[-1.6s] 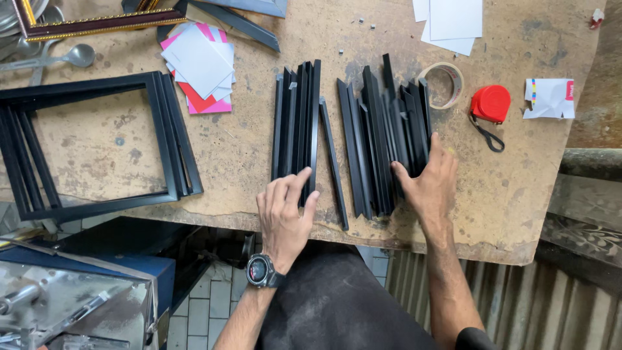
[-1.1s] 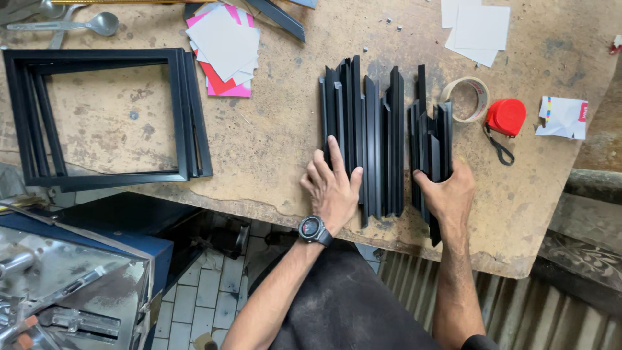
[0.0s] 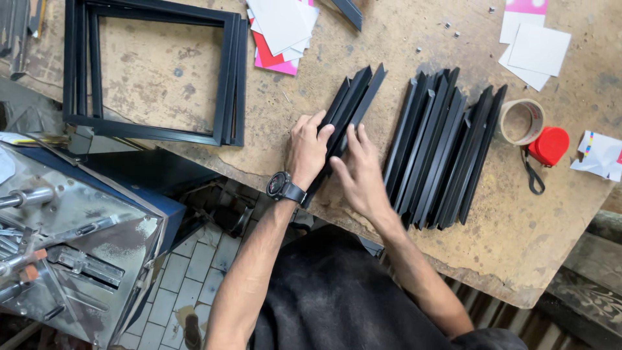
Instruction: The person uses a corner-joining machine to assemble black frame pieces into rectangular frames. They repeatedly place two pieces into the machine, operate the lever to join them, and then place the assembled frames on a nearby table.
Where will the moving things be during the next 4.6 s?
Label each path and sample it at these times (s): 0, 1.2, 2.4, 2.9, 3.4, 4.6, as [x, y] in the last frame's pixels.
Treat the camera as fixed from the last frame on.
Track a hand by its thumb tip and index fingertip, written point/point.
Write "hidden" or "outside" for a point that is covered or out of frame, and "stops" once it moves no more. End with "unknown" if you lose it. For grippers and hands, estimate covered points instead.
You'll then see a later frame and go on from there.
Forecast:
short black frame strip: hidden [124, 309] [112, 282] [114, 291] [111, 280] hidden
long black frame strip: hidden [163, 249] [180, 207] [175, 221] [165, 222] [385, 59]
left hand: [330, 125]/[323, 110] [150, 330]/[138, 321] [122, 285]/[112, 284] [122, 293]/[109, 291] [122, 287]/[111, 285] [257, 135]/[253, 133]
right hand: [340, 160]/[357, 126] [154, 297]/[146, 285] [147, 237]/[137, 234] [140, 249]/[131, 246] [145, 248]/[121, 240] [407, 119]/[394, 109]

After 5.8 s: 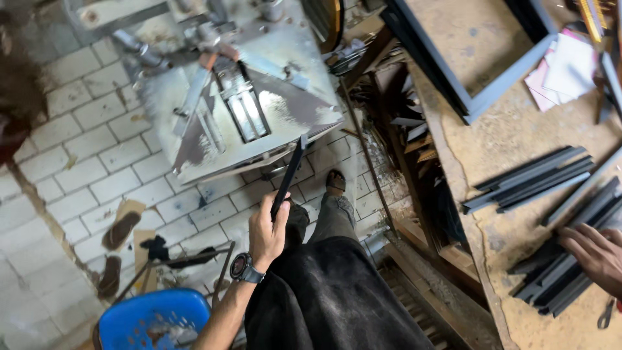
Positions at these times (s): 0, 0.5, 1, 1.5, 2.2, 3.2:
short black frame strip: [289, 178] [216, 128] [215, 96] [212, 97] [216, 99] [375, 172]
long black frame strip: hidden [378, 153] [290, 92] [287, 97] [288, 99] [289, 153]
left hand: [286, 201]/[285, 192] [210, 163]/[204, 138] [217, 116]/[209, 99] [215, 113]/[209, 100] [216, 106]/[211, 94] [295, 140]/[299, 146]
right hand: [575, 250]/[553, 232] [409, 182]/[399, 159] [292, 99]/[280, 87] [288, 96]/[278, 88] [284, 93]/[276, 84] [384, 138]/[392, 134]

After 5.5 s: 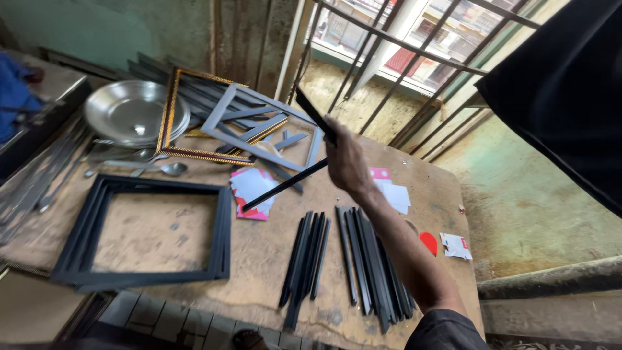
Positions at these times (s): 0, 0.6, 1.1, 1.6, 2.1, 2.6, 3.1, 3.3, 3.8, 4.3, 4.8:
short black frame strip: [313, 112] outside outside outside outside outside outside outside outside outside outside
long black frame strip: [287, 185] outside outside outside outside outside outside outside outside outside outside
left hand: [122, 317]/[113, 298] outside outside outside outside outside outside outside outside outside outside
right hand: [329, 141]/[332, 122] outside outside outside outside outside outside outside outside outside outside

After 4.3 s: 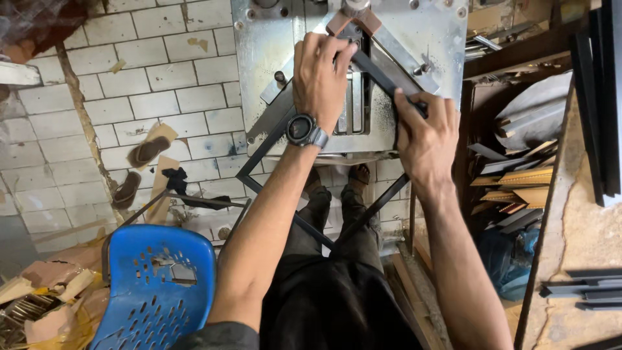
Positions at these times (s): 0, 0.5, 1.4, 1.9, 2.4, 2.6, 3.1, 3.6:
short black frame strip: [292, 216] [302, 194] [301, 177] [295, 195] [536, 124] outside stops
long black frame strip: [277, 131] [303, 91] [310, 76] [301, 80] [571, 36] outside outside outside
short black frame strip: [387, 86] [396, 67] [393, 56] [393, 65] hidden hidden hidden hidden
long black frame strip: [377, 204] [381, 169] [384, 153] [371, 195] [607, 73] outside outside outside
left hand: [351, 51]/[342, 46] [322, 80]/[321, 55] [323, 82]/[299, 55] [294, 103]/[252, 67] [337, 125]/[313, 86] [319, 96]/[300, 68] [300, 94]/[282, 77] [295, 98]/[279, 82]
right hand: [405, 118]/[404, 100] [411, 96]/[407, 83] [404, 90]/[398, 75] [403, 96]/[406, 60] [465, 214]/[452, 209] outside [468, 74]/[461, 59] [381, 19]/[394, 1]

